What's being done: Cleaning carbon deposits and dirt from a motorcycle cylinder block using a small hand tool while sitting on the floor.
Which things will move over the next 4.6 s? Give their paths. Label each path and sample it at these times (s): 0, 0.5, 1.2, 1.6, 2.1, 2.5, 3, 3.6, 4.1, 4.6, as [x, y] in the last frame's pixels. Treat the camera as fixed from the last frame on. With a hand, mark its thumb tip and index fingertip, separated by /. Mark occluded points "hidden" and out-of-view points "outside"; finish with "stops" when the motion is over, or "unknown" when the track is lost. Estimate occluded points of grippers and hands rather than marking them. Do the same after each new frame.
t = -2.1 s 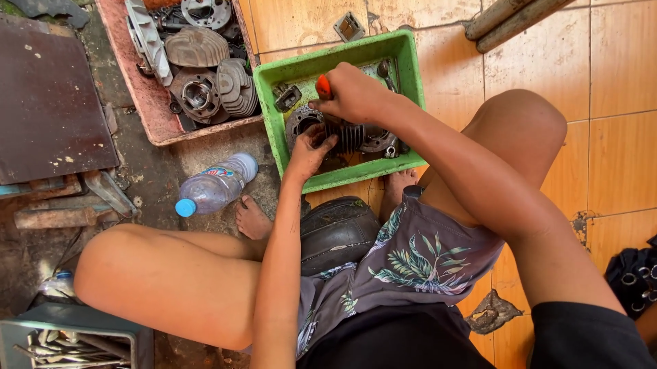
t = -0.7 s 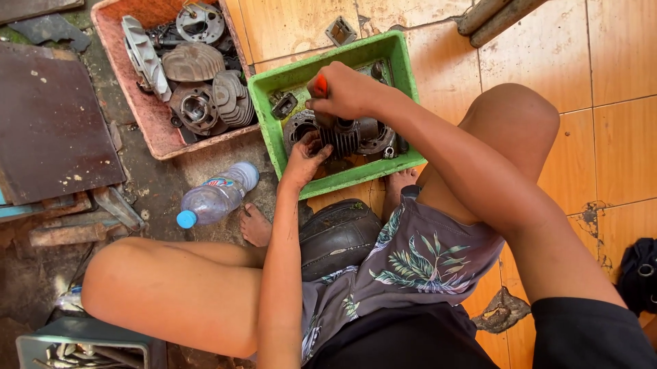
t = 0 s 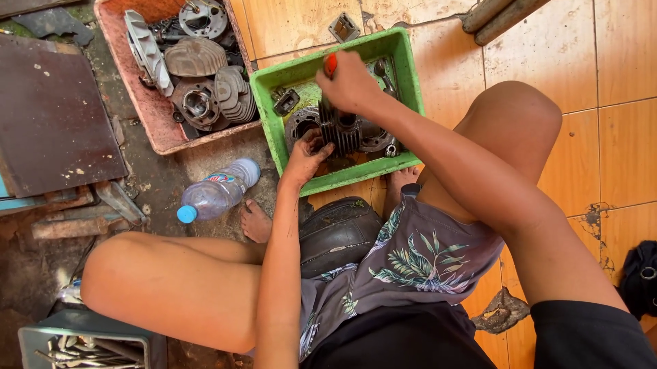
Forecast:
orange-handled cleaning brush: [330, 75] [329, 70] [318, 74] [309, 74] [313, 65] [303, 80] [338, 54] [350, 73] [350, 63] [359, 55]
right hand: [320, 75]/[329, 90] [320, 68]/[335, 81] [312, 75]/[324, 80] [311, 82]/[320, 82] [310, 60]/[314, 70] [304, 88]/[313, 87] [334, 58]/[338, 57] [349, 88]/[355, 83] [349, 72]/[349, 65] [355, 53]/[356, 55]

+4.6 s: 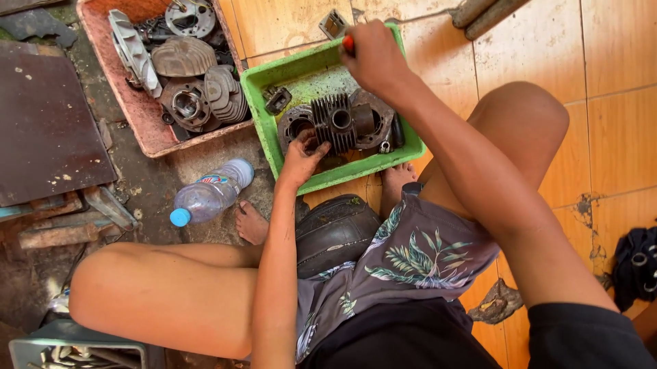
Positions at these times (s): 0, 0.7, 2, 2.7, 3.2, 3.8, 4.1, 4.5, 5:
orange-handled cleaning brush: [348, 51] [367, 152] [352, 149] [355, 168] [352, 168] [350, 156] [352, 158] [357, 153] [357, 165]
left hand: [329, 146]/[319, 133] [327, 139]/[321, 134] [322, 138]/[317, 133] [324, 137]/[319, 131] [322, 134]/[318, 128] [322, 137]/[318, 130] [325, 139]/[321, 131] stops
right hand: [345, 50]/[346, 51] [366, 156]/[363, 159] [362, 164]/[345, 152] [363, 174]/[351, 169] [365, 181]/[352, 176] [356, 166]/[346, 158] [359, 166]/[350, 161] [362, 162]/[353, 157] [369, 173]/[354, 173]

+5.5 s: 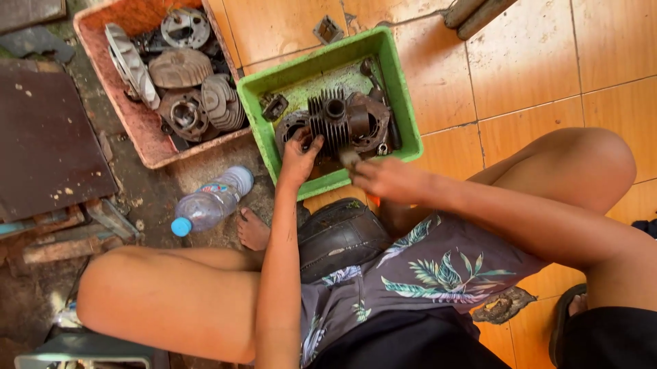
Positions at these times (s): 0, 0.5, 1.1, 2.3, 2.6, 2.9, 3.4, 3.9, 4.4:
orange-handled cleaning brush: [359, 174] [360, 162] [352, 172] [348, 176] [347, 177] [346, 171] [347, 167] [350, 155] [346, 171]
right hand: [366, 182]/[357, 180] [359, 165]/[356, 164] [349, 175]/[350, 173] [344, 187]/[345, 183] [346, 185]/[347, 180] [346, 173]/[343, 170] [349, 175]/[346, 175] [345, 160]/[345, 156] [346, 173]/[341, 173]

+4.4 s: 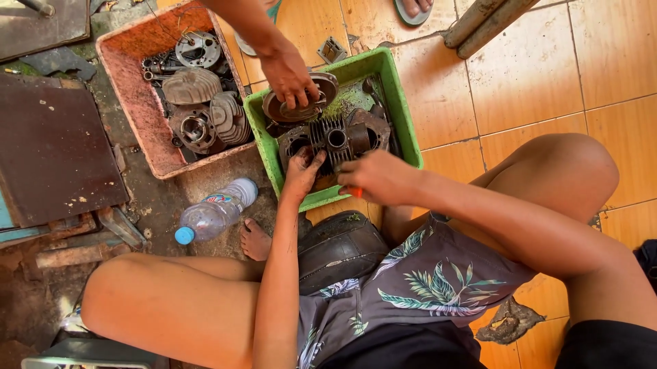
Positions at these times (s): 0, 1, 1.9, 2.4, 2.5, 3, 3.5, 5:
orange-handled cleaning brush: [349, 184] [355, 168] [355, 176] [360, 111] [358, 128] [374, 104] [378, 111] [377, 141]
right hand: [350, 186]/[345, 186] [353, 171]/[350, 170] [354, 183]/[352, 185] [358, 125]/[353, 115] [355, 138]/[352, 135] [365, 102]/[363, 105] [370, 112]/[369, 124] [374, 142]/[372, 141]

